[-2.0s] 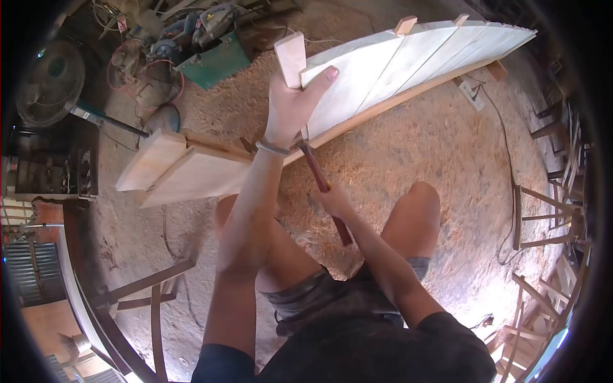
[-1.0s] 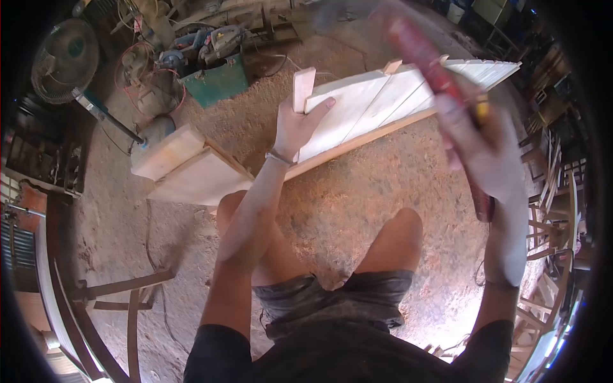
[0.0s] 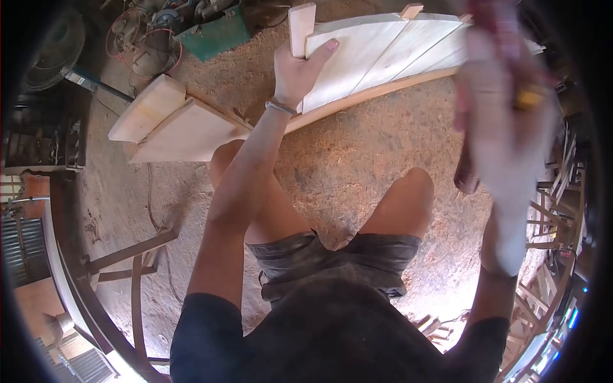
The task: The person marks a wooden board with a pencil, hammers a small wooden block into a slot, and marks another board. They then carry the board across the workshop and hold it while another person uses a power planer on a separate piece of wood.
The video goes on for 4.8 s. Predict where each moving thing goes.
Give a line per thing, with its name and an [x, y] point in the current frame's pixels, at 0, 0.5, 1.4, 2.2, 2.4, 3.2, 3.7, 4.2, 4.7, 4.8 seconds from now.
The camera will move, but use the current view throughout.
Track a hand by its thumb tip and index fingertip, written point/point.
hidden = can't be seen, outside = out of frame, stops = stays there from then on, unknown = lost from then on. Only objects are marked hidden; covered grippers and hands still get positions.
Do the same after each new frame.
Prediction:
claw hammer with red handle: [503, 43] [397, 49] [411, 53] [405, 35] [378, 52] [373, 178] [344, 158] [302, 165] [303, 159] [309, 174]
yellow pencil: [528, 98] [441, 92] [446, 97] [467, 96] [429, 112] [387, 182] [349, 160] [303, 164] hidden hidden
narrow wooden slat: [299, 50] [299, 52] [299, 54] [299, 56] [300, 56] [331, 91] [335, 104] [330, 80] [316, 92] [318, 93]
left hand: [334, 45]/[326, 38] [334, 46]/[327, 38] [331, 48]/[327, 40] [329, 51]/[325, 43] [330, 54]/[326, 43] [265, 77]/[276, 78] [251, 56]/[257, 55] [251, 34]/[281, 30] [281, 56]/[314, 56] [280, 56]/[314, 56]
right hand: [461, 45]/[450, 30] [420, 70]/[430, 79] [414, 87]/[425, 89] [415, 71]/[418, 68] [394, 88]/[400, 79] [368, 191]/[371, 194] [341, 167]/[348, 172] [296, 166]/[299, 156] [294, 158]/[299, 150] [290, 161]/[294, 151]

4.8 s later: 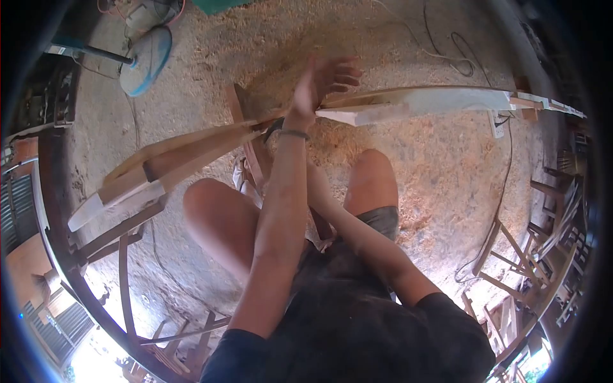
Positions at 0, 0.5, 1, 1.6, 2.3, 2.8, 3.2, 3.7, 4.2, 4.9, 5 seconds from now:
claw hammer with red handle: [311, 191] [271, 153] [270, 152] [412, 215] [404, 254] stops
yellow pencil: hidden hidden hidden [420, 225] hidden hidden [412, 342] [394, 304] [359, 276] [295, 279] [317, 279]
loose pale wooden board: hidden hidden hidden hidden outside outside [451, 340] [400, 253] [339, 258] [305, 234] [306, 235]
narrow wooden slat: [345, 116] [347, 121] [348, 122] [297, 92] [317, 97] [306, 82] [298, 79] [312, 76] [333, 89] [334, 95] [334, 95]
left hand: [305, 52]/[352, 59] [303, 51]/[349, 57] [302, 52]/[347, 58] [308, 70]/[329, 63] [365, 98]/[334, 85] [356, 90]/[332, 77] [356, 91]/[331, 78] [358, 98]/[344, 79] [354, 116]/[330, 79] [299, 194]/[296, 173] [288, 196]/[290, 175]
right hand: [292, 173]/[299, 160] [299, 173]/[303, 161] [298, 180]/[298, 165] [415, 223]/[414, 218] [431, 346]/[434, 342] outside [414, 329]/[418, 324] [371, 310]/[377, 287] [344, 285]/[344, 280] [294, 285]/[308, 275] [303, 281]/[308, 266]

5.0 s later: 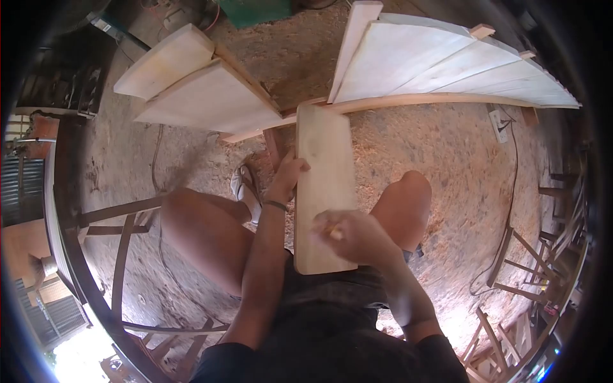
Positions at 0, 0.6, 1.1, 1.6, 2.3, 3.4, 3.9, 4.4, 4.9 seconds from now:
yellow pencil: [334, 233] [361, 190] [359, 189] [362, 187] [361, 186] [352, 196] [369, 180] stops
loose pale wooden board: [325, 187] [324, 191] [322, 189] [325, 190] [324, 191] [329, 210] [339, 203] [339, 204] [337, 190]
left hand: [306, 165]/[309, 150] [296, 162]/[303, 162] [299, 163]/[300, 162] [302, 162]/[300, 162] [301, 162]/[298, 161] [315, 184]/[305, 184] [318, 180]/[315, 183] [319, 179]/[315, 181] [313, 159]/[302, 151]
right hand: [320, 232]/[325, 221] [350, 190]/[356, 176] [348, 189]/[356, 175] [351, 188]/[357, 176] [350, 187]/[353, 175] [346, 205]/[357, 203] [358, 178]/[356, 184] [355, 184]/[356, 186] [358, 186]/[360, 176]

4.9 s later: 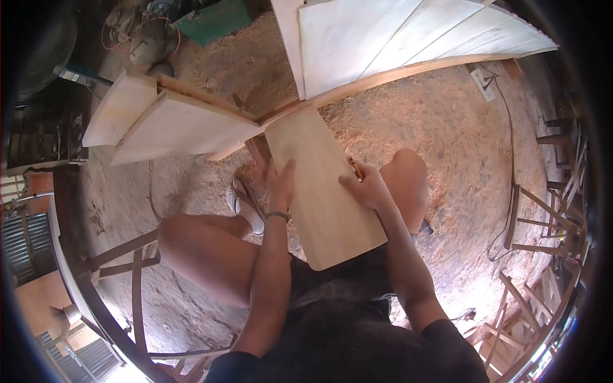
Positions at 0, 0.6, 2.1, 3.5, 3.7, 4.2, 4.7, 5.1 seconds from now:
yellow pencil: [356, 169] [354, 173] [353, 174] [350, 172] [349, 177] [360, 178] [378, 184] [395, 190]
loose pale wooden board: [323, 187] [320, 186] [316, 189] [311, 186] [315, 193] [328, 191] [328, 203] [313, 202]
left hand: [294, 161]/[283, 155] [288, 164]/[281, 158] [288, 168]/[277, 158] [286, 165]/[272, 159] [293, 168]/[283, 162] [305, 165]/[297, 160] [305, 183]/[295, 182] [299, 177]/[299, 181]
right hand: [345, 178]/[345, 167] [342, 180]/[344, 162] [341, 182]/[345, 163] [335, 180]/[343, 166] [337, 183]/[346, 172] [348, 184]/[357, 169] [343, 192]/[348, 185] [391, 195]/[389, 195]

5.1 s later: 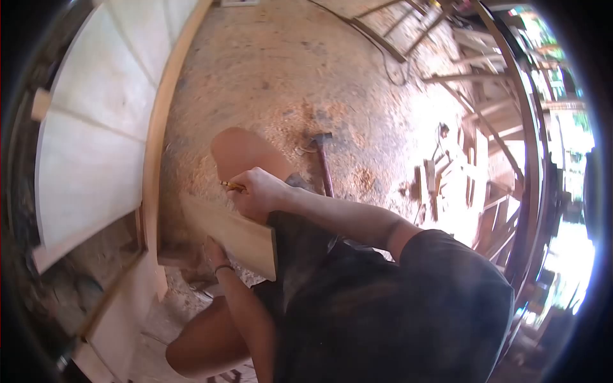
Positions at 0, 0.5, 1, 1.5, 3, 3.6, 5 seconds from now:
yellow pencil: [233, 186] [278, 152] [293, 149] [299, 147] [113, 254] [80, 280] [106, 232]
loose pale wooden board: [235, 237] [221, 234] [216, 223] [221, 212] stops
left hand: [208, 235]/[214, 234] [207, 222]/[216, 221] [206, 216]/[214, 218] [210, 213]/[221, 215] [106, 372]/[98, 364] unknown
right hand: [233, 194]/[237, 192] [275, 163]/[277, 173] [289, 161]/[291, 172] [293, 158]/[292, 163] [106, 277]/[100, 274] [83, 309]/[81, 308] [105, 254]/[107, 251]

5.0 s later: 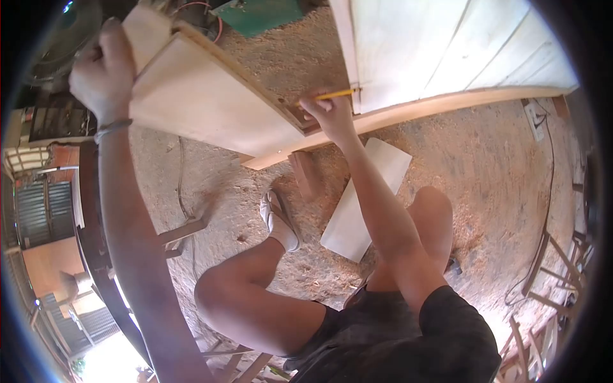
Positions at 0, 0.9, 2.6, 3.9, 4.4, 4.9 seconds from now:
yellow pencil: [332, 95] [322, 108] [328, 129] hidden hidden hidden
left hand: [112, 21]/[111, 36] [78, 47]/[85, 42] [112, 36]/[116, 54] unknown
right hand: [302, 100]/[303, 99] [301, 116]/[305, 113] [305, 134]/[308, 133] unknown

